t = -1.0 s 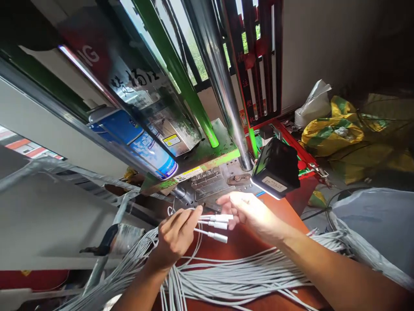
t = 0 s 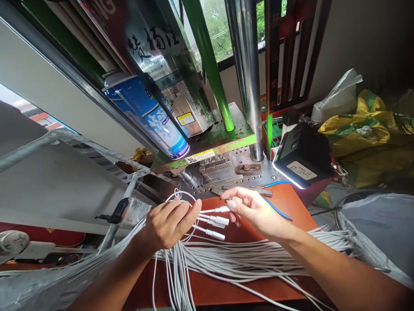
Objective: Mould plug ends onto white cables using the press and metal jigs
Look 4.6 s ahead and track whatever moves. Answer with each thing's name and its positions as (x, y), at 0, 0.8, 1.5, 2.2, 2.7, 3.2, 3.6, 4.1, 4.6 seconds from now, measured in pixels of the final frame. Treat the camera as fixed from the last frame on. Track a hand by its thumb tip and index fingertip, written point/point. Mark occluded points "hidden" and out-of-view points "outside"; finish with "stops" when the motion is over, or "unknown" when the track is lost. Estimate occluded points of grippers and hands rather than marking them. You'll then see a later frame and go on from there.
bunch of white cables: (201, 220) (176, 285) (168, 266) (168, 266) (168, 266) hidden hidden hidden hidden
bunch of white cables: hidden hidden (207, 263) (203, 283) (227, 267) (217, 244) (217, 241) (218, 246) (219, 243)
left hand: (190, 212)/(203, 205) (196, 230)/(200, 226) (211, 250)/(217, 230) (213, 263)/(218, 276) (238, 243)/(246, 252) (228, 206)/(232, 215) (232, 211)/(232, 222) (234, 215)/(234, 224) (227, 208)/(225, 220)
right hand: (229, 202)/(224, 200) (219, 246)/(225, 252) (214, 264)/(230, 256) unknown

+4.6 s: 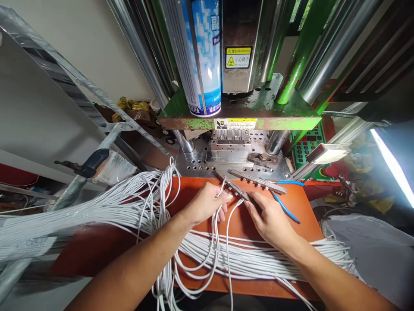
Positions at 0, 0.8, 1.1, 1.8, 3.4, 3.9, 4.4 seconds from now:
bunch of white cables: (218, 229) (218, 231) (216, 229) (214, 223) (230, 179) (232, 179) (230, 187)
left hand: (235, 195)/(228, 206) (234, 194)/(230, 208) (222, 190)/(222, 199) (212, 178)/(215, 187) (241, 158)/(239, 166) (230, 151)/(237, 145) (230, 155)/(233, 141)

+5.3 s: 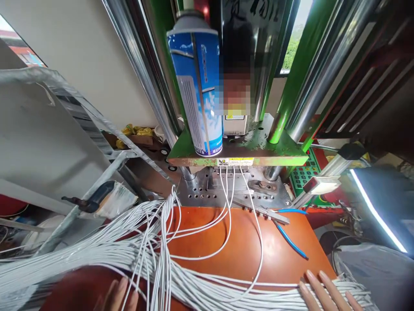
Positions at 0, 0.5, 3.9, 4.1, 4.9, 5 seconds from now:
bunch of white cables: hidden hidden (243, 279) (236, 264) (229, 270) (227, 271)
metal jig bar with pins: (261, 210) (261, 210) (261, 210) (261, 210) (245, 222) (246, 222)

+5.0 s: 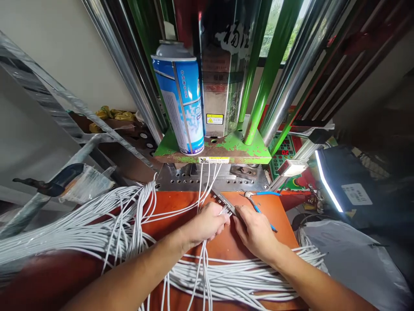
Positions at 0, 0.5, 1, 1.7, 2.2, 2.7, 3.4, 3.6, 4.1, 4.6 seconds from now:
bunch of white cables: (203, 194) (203, 194) (203, 194) (203, 194) (203, 194) (203, 194) (203, 194) (203, 194) (208, 188) (211, 179)
bunch of white cables: (206, 246) (208, 244) (206, 243) (203, 240) (202, 239) (203, 243) (211, 242) (211, 242) (215, 250) (215, 250)
metal jig bar with pins: (226, 204) (228, 203) (227, 203) (227, 203) (225, 203) (225, 208) (220, 208) stops
left hand: (230, 218)/(228, 224) (227, 209)/(222, 219) (225, 204)/(220, 213) (212, 195)/(209, 206) (213, 204)/(204, 214) (213, 205)/(211, 216) (227, 229)/(226, 232) (224, 226)/(225, 233) (213, 181)/(208, 176) (221, 169)/(223, 175)

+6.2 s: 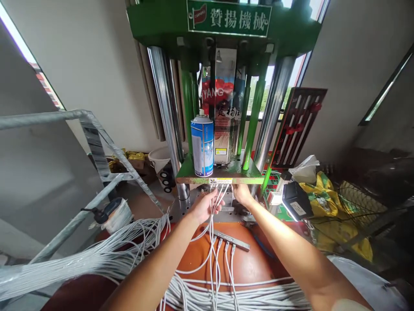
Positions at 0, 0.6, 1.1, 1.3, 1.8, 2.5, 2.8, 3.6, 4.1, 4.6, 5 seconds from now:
bunch of white cables: (215, 203) (217, 248) (231, 252) (244, 260) (240, 257) (263, 263) (271, 262) (256, 258) (252, 252) (155, 185) hidden
metal jig bar with pins: (225, 184) (224, 226) stops
metal jig bar with pins: (231, 240) (231, 240) (231, 240) (231, 240) (231, 240) (231, 240) (231, 240) (231, 240) (231, 240) (228, 236) (220, 238)
left hand: (219, 189)/(222, 197) (217, 240)/(221, 259) (227, 258)/(219, 278) (226, 261)/(231, 266) (217, 263)/(227, 256) (236, 271)/(252, 260) (244, 268)/(255, 261) (237, 260)/(246, 253) (234, 253)/(235, 253) (168, 183)/(147, 166) (247, 300)/(239, 263)
right hand: (228, 183)/(229, 182) (234, 222)/(237, 228) (246, 233)/(243, 238) (280, 240)/(277, 240) (317, 267)/(309, 261) (264, 273)/(259, 268) (268, 273)/(260, 266) (273, 263)/(277, 280) (262, 257)/(253, 259) (254, 248)/(248, 244) (242, 242)/(239, 246)

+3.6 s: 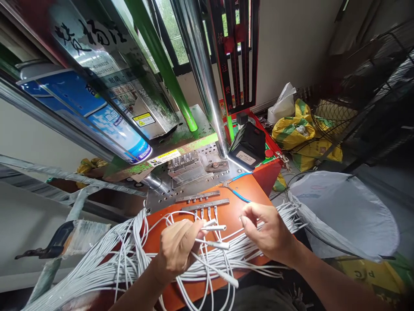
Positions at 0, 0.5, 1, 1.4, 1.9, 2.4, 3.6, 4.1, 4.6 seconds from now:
bunch of white cables: (201, 240) (189, 238) (62, 202) hidden hidden hidden hidden hidden hidden
bunch of white cables: (208, 219) (208, 219) (208, 219) (204, 238) (190, 196) (193, 188) (203, 195) stops
metal jig bar with pins: (206, 205) (206, 205) (206, 203) (203, 205) (191, 158) (193, 160) hidden hidden hidden
left hand: (201, 234)/(209, 223) (198, 228)/(202, 225) (89, 189)/(37, 183) (232, 247)/(219, 223) (194, 189)/(196, 197) (188, 178)/(195, 181) (164, 254)/(154, 235) unknown
right hand: (242, 217)/(247, 231) (221, 224)/(214, 228) (229, 206)/(224, 204) (221, 202)/(220, 206) (191, 146)/(193, 148) (185, 153)/(187, 148) (249, 227)/(235, 211) unknown

